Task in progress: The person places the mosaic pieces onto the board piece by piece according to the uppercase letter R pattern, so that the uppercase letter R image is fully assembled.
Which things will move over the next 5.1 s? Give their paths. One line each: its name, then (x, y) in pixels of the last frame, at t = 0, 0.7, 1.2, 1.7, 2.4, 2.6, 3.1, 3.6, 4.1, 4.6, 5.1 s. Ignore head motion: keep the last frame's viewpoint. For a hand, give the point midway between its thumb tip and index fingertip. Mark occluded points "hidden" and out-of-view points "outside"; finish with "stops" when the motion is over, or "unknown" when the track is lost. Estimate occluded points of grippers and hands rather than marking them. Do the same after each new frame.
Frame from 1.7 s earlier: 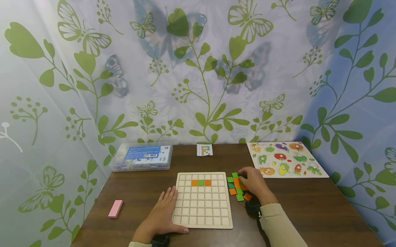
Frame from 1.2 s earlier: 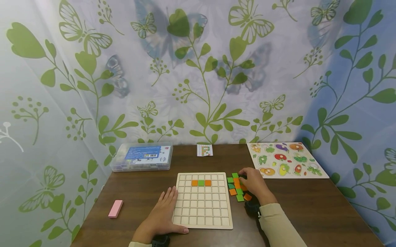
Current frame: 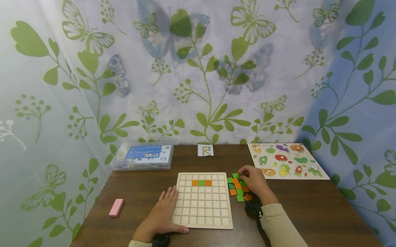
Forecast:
teal quarter-circle tile: (240, 177) (226, 181) (219, 183) (217, 183) stops
right hand: (243, 176) (228, 180) (218, 181) (213, 182) (216, 184) (216, 185) (216, 184) (216, 184) (220, 182) (231, 182) (238, 184)

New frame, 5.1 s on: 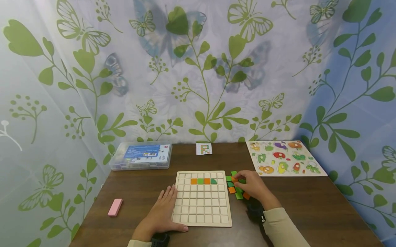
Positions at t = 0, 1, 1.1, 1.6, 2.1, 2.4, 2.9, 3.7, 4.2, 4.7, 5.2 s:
green square tile: (248, 179) (248, 179) (248, 179) (248, 179) (248, 179) (248, 179) (248, 179) (248, 180) (246, 180) (239, 181) (228, 183)
right hand: (237, 182) (249, 182) (249, 182) (250, 181) (249, 181) (249, 182) (250, 183) (250, 182) (246, 182) (239, 184) (230, 184)

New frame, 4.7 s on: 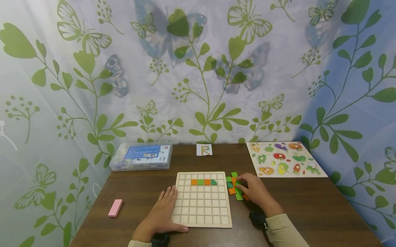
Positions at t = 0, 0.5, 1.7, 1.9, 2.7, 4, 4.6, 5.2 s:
green square tile: (239, 182) (229, 183) (215, 187) stops
right hand: (239, 185) (230, 185) (215, 190) (215, 191) (215, 191) (229, 183) (234, 182) (233, 185)

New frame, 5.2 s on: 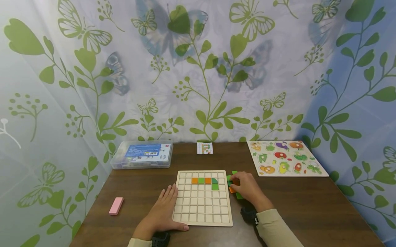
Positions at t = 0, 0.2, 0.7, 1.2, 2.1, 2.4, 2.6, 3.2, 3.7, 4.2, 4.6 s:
teal quarter-circle tile: (230, 184) (230, 184) (230, 184) (230, 183) (230, 183) (230, 183) (230, 184) (221, 187) (216, 193) stops
right hand: (233, 184) (232, 185) (231, 185) (231, 185) (233, 184) (232, 183) (232, 183) (226, 186) (220, 191) stops

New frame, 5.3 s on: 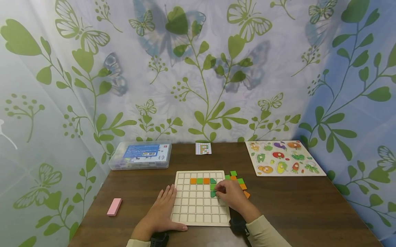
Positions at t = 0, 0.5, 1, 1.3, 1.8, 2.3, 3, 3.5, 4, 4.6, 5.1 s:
right hand: (218, 193) (218, 193) (218, 193) (218, 193) (219, 191) (227, 184) (237, 181) (245, 181) (248, 186) (247, 194) (248, 196)

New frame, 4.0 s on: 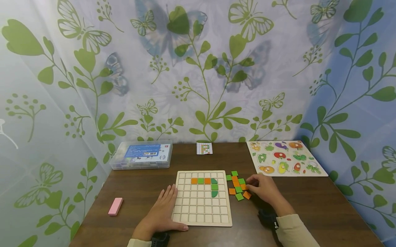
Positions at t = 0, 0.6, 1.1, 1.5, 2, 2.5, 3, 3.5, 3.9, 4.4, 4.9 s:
orange square tile: (247, 195) (247, 195) (247, 195) (247, 194) (248, 194) (245, 191) (233, 190) (225, 191) (219, 192) (212, 192) (208, 194)
right hand: (249, 186) (248, 194) (249, 196) (250, 196) (251, 195) (248, 192) (237, 191) (227, 192) (222, 192) (215, 193) (210, 196)

